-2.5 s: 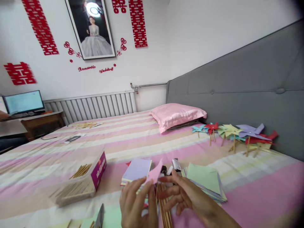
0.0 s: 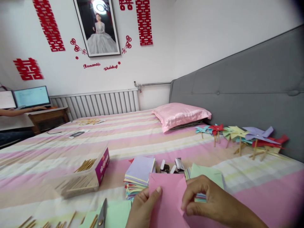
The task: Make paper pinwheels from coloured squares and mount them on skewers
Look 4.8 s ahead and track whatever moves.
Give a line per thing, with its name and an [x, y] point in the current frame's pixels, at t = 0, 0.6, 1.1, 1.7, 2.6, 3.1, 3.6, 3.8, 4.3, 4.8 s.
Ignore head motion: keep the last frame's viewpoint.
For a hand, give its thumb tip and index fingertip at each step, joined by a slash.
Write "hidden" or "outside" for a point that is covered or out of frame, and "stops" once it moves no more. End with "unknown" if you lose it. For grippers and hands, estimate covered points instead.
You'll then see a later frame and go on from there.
pink paper square (pinwheel): [168, 199] [172, 199] [173, 200] [173, 199] [171, 192] [178, 196] [178, 198] [177, 198] [175, 198] [159, 193]
left hand: [162, 185]/[169, 190] [167, 188]/[173, 191] [169, 189]/[174, 193] [176, 198]/[176, 193] [173, 191]/[171, 189] [172, 193]/[176, 187] [180, 197]/[181, 203] [179, 198]/[181, 202] [177, 196]/[175, 197] [157, 187]/[156, 181]
right hand: [183, 211]/[181, 213] [181, 198]/[185, 203] [181, 198]/[187, 203] [181, 197]/[186, 203] [178, 192]/[171, 176] [181, 193]/[175, 158] [183, 199]/[171, 163] [181, 199]/[170, 164] [179, 180]/[175, 163] [187, 188]/[180, 187]

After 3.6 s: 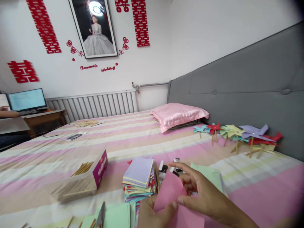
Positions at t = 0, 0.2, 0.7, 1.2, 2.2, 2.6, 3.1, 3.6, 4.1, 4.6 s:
pink paper square (pinwheel): [176, 199] [175, 199] [174, 199] [158, 195] [162, 190] [162, 188] [162, 188] [163, 189] [170, 198] [171, 201]
left hand: [178, 198]/[179, 204] [178, 199]/[179, 203] [175, 198]/[174, 198] [155, 188]/[154, 182] [163, 189]/[162, 190] [166, 189]/[166, 192] [167, 189]/[168, 193] [164, 190]/[165, 194] [165, 194]/[172, 191] [178, 205]/[175, 203]
right hand: [181, 200]/[169, 164] [179, 200]/[168, 165] [177, 181]/[173, 164] [185, 189]/[178, 188] [169, 195]/[174, 198] [167, 188]/[175, 196] [169, 188]/[176, 195] [168, 190]/[170, 178] [173, 195]/[169, 168] [175, 206]/[167, 168]

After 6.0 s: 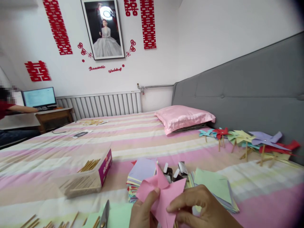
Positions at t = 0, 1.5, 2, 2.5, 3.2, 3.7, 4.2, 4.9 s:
pink paper square (pinwheel): [162, 194] [166, 187] [165, 187] [175, 191] [180, 201] [165, 194] [158, 193] [159, 187]
left hand: [162, 188]/[162, 182] [171, 189]/[167, 180] [163, 188]/[162, 184] [173, 191]/[175, 193] [184, 207]/[178, 214] [162, 189]/[162, 196] [157, 185]/[154, 193] [160, 189]/[158, 192]

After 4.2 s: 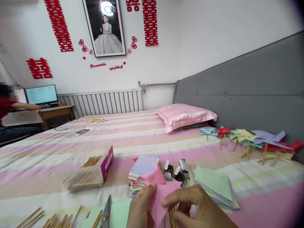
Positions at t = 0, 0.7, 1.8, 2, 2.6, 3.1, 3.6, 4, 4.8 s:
pink paper square (pinwheel): [159, 189] [161, 183] [166, 182] [164, 181] [162, 184] [175, 191] [163, 185] [160, 183] [159, 182]
left hand: [159, 181]/[155, 188] [161, 185]/[159, 188] [172, 187]/[169, 190] [167, 185]/[164, 195] [162, 184]/[162, 188] [173, 190]/[173, 199] [164, 185]/[163, 194] [160, 184]/[159, 193] [158, 184]/[158, 192]
right hand: [176, 214]/[160, 207] [163, 195]/[166, 202] [167, 186]/[171, 197] [169, 188]/[170, 194] [188, 181]/[180, 180] [181, 184]/[180, 189] [184, 186]/[178, 187] [185, 185]/[178, 187] [181, 181]/[176, 176]

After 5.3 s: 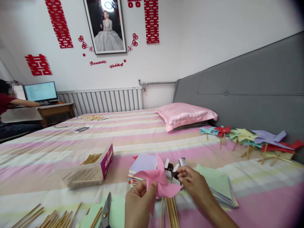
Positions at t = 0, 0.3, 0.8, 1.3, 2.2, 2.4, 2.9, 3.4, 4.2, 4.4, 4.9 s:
pink paper square (pinwheel): [159, 180] [158, 179] [158, 180] [158, 180] [159, 180] [160, 180] [164, 180] [169, 183] [170, 183] stops
left hand: [159, 182]/[158, 188] [157, 182]/[157, 186] [158, 181]/[158, 187] [159, 182]/[159, 187] [159, 181]/[159, 187] [160, 181]/[160, 189] [166, 182]/[165, 191] [173, 187]/[170, 197] [172, 187]/[171, 195] [171, 187]/[170, 194] [171, 187]/[172, 192]
right hand: [182, 179]/[177, 173] [185, 181]/[179, 174] [196, 209]/[180, 203] [192, 206]/[184, 208] [195, 206]/[187, 210] [188, 196]/[185, 200] [175, 190]/[177, 194] [175, 190]/[172, 192] [174, 187]/[177, 195] [175, 187]/[180, 187] [172, 188]/[166, 178]

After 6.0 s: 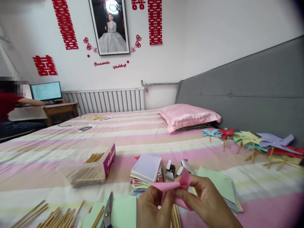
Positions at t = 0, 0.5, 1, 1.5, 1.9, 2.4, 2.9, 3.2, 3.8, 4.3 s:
left hand: [178, 188]/[177, 182] [178, 190]/[178, 191] [176, 190]/[177, 200] [176, 190]/[177, 203] [178, 192]/[179, 199] [180, 193]/[178, 183] [180, 194]/[178, 182] [181, 195]/[179, 185] [182, 192]/[177, 197] [182, 197]/[181, 189]
right hand: [175, 188]/[173, 192] [175, 192]/[172, 192] [179, 192]/[172, 187] [180, 193]/[171, 189] [181, 191]/[177, 193] [179, 192]/[170, 188] [179, 193]/[169, 190] [180, 195]/[169, 191] [180, 190]/[175, 191] [179, 191]/[181, 194]

